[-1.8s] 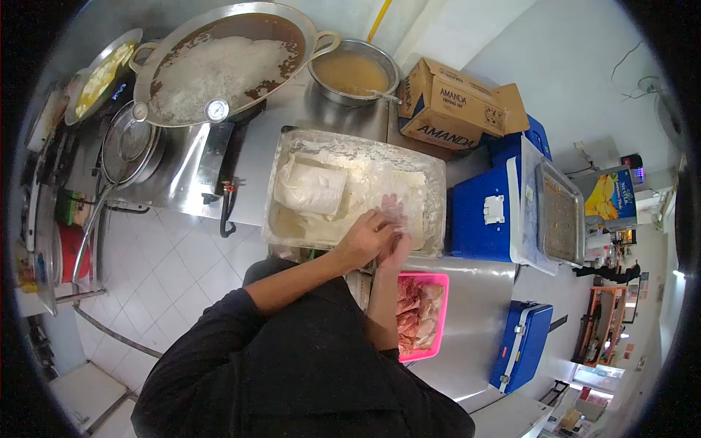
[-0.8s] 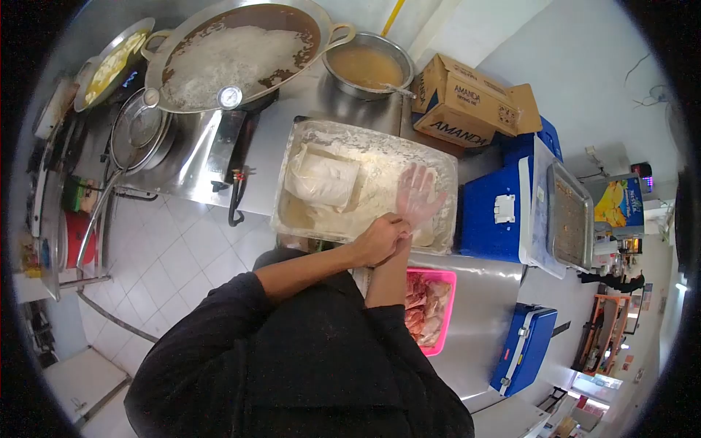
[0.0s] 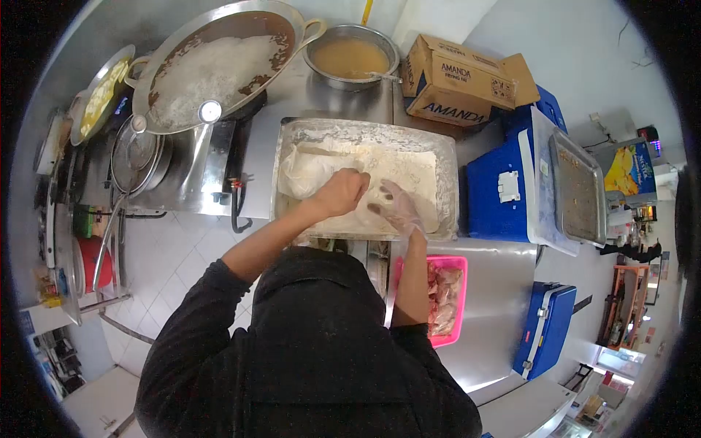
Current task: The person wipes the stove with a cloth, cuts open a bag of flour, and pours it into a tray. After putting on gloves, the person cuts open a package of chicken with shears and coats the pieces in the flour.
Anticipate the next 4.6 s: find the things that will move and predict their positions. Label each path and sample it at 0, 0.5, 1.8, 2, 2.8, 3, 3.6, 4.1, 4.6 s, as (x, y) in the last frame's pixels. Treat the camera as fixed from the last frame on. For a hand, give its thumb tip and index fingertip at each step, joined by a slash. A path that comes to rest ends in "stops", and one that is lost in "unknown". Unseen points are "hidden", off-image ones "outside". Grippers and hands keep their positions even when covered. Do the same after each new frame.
left hand: (359, 190)/(359, 188) (356, 207)/(360, 196) (352, 170)/(374, 177) (349, 162)/(366, 164) (335, 143)/(357, 151) (352, 138)/(372, 145) (407, 177)/(417, 182) (212, 206)/(226, 209) (224, 198)/(224, 201)
right hand: (379, 201)/(385, 187) (370, 186)/(371, 182) (360, 206)/(356, 201) (359, 206)/(355, 202) (356, 205)/(359, 202) (366, 216)/(368, 210) (399, 168)/(393, 162) (414, 189)/(411, 188) (404, 208)/(403, 207)

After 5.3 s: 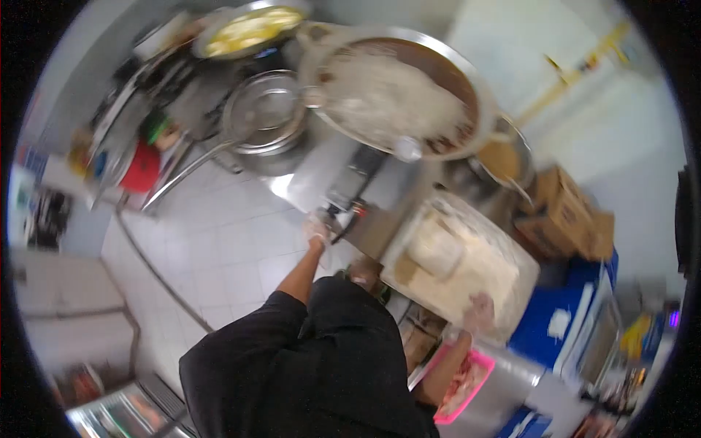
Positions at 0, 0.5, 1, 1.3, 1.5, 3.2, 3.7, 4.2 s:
left hand: (325, 224)/(316, 220) (240, 246)/(250, 253) (166, 120)/(172, 128) (194, 115)/(200, 124) (204, 114)/(211, 125) (191, 90)/(194, 100) (165, 72)/(175, 80) (380, 371)/(374, 363)
right hand: (483, 293)/(478, 293) (447, 266)/(442, 271) (441, 288)/(439, 292) (384, 303)/(399, 309) (375, 332)/(383, 340) (292, 361)/(296, 368) (312, 384)/(309, 383) (391, 422)/(390, 419)

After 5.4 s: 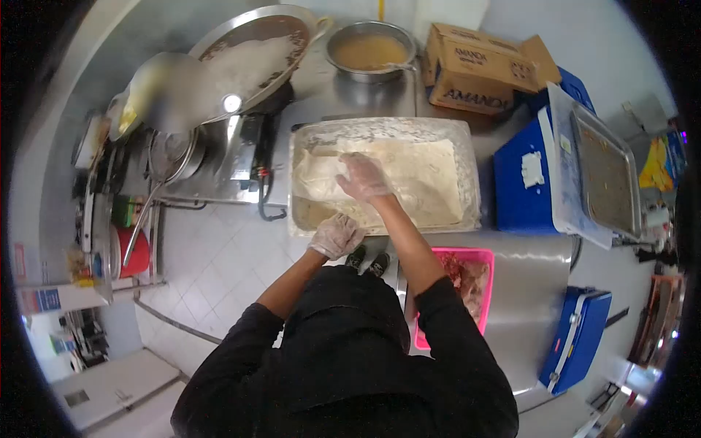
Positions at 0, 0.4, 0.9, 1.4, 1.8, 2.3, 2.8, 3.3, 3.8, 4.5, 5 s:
clear plastic bag of flour: (328, 177) (328, 177) (328, 177) (328, 177) (337, 161) (351, 156) (360, 150) (363, 154) (357, 154) (354, 156) (349, 145)
black-handled kitchen shears: (436, 363) (436, 363) (436, 363) (435, 365) (448, 351) (405, 141) (372, 128) (375, 134) (488, 264) (490, 235) (490, 219)
left hand: (360, 235)/(351, 230) (341, 215)/(336, 210) (345, 199)/(338, 206) (306, 178)/(307, 178) (312, 136)/(309, 131) (342, 126)/(337, 126) (348, 131)/(348, 131) (349, 132)/(349, 133) (340, 123)/(340, 125) (331, 128)/(336, 129) (345, 124)/(351, 123)
right hand: (341, 175)/(345, 159) (335, 181)/(341, 175) (436, 368)/(440, 372) (428, 369)/(431, 374) (441, 358)/(443, 351) (417, 150)/(412, 137) (394, 126)/(372, 118) (392, 136)/(384, 126) (491, 271)/(495, 258) (484, 224)/(483, 229) (360, 143)/(359, 136)

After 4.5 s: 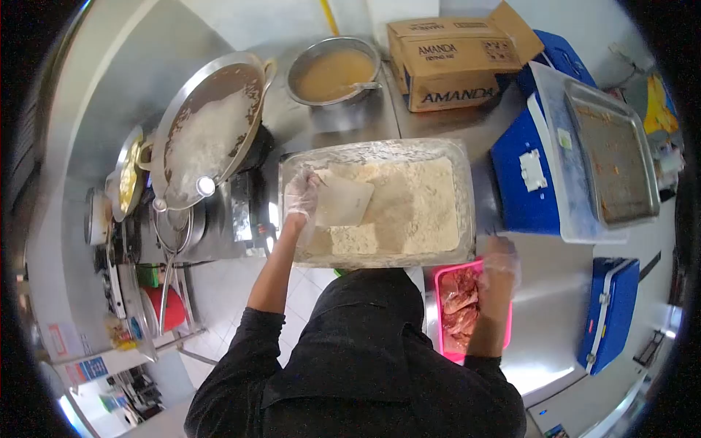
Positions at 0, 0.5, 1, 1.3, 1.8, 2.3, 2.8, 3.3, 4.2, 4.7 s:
clear plastic bag of flour: (341, 200) (329, 198) (328, 196) (326, 204) (336, 212) (328, 212) (349, 216) (359, 207) (358, 188) (337, 195)
black-handled kitchen shears: (497, 250) (497, 228) (497, 228) (497, 228) (497, 228) (497, 228) (497, 228) (497, 228) hidden hidden
left hand: (310, 179)/(315, 179) (318, 180)/(322, 179) (287, 159)/(288, 158) (293, 161)/(301, 170) (294, 168)/(300, 165) (294, 149)/(307, 155) (326, 219)/(312, 219) (333, 198)/(334, 194) (305, 199)/(312, 203) (312, 203)/(308, 200)
right hand: (488, 244)/(489, 247) (339, 194)/(336, 187) (346, 196)/(349, 195) (335, 197)/(337, 192) (337, 202)/(342, 203) (339, 207)/(342, 204) (353, 191)/(348, 189) (387, 202)/(391, 186) (353, 194)/(364, 160) (335, 200)/(337, 167)

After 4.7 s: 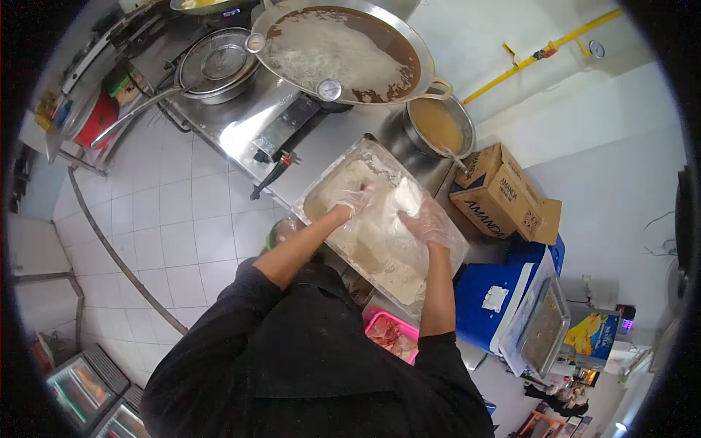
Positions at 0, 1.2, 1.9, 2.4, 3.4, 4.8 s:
clear plastic bag of flour: (396, 208) (396, 216) (396, 211) (409, 226) (303, 281) (288, 242)
left hand: (378, 195)/(369, 187) (386, 188)/(380, 178) (343, 159)/(345, 168) (344, 145)/(354, 149) (241, 219)/(245, 226) (179, 304)/(182, 306)
right hand: (404, 213)/(424, 196) (429, 212)/(428, 213) (449, 217)/(448, 217) (462, 265)/(463, 264) (318, 313)/(319, 311) (292, 241)/(296, 241)

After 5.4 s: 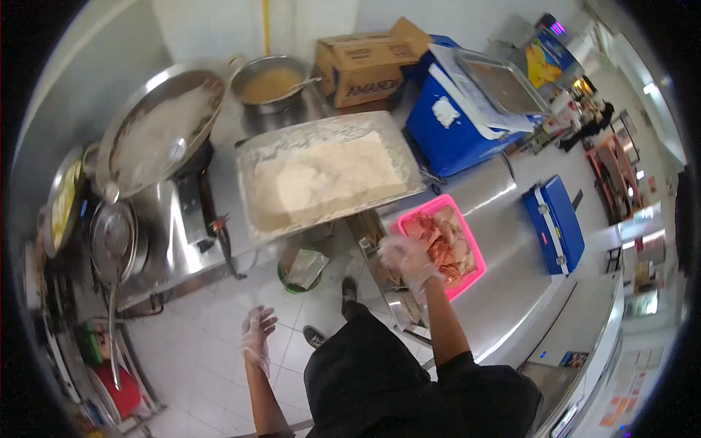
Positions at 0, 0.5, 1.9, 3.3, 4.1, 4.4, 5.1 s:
black-handled kitchen shears: (433, 180) hidden (454, 294) (471, 224) (444, 191) (435, 181) (435, 181)
left hand: (255, 311)/(262, 308) (322, 209)/(328, 211) (291, 211)/(299, 213) (418, 200)/(416, 197) (316, 190)/(313, 191) (310, 194)/(306, 194) (310, 193)/(307, 198)
right hand: (390, 250)/(385, 247) (439, 181)/(439, 182) (455, 307)/(453, 303) (472, 231)/(468, 223) (446, 180)/(444, 178) (430, 222)/(431, 223) (412, 230)/(414, 224)

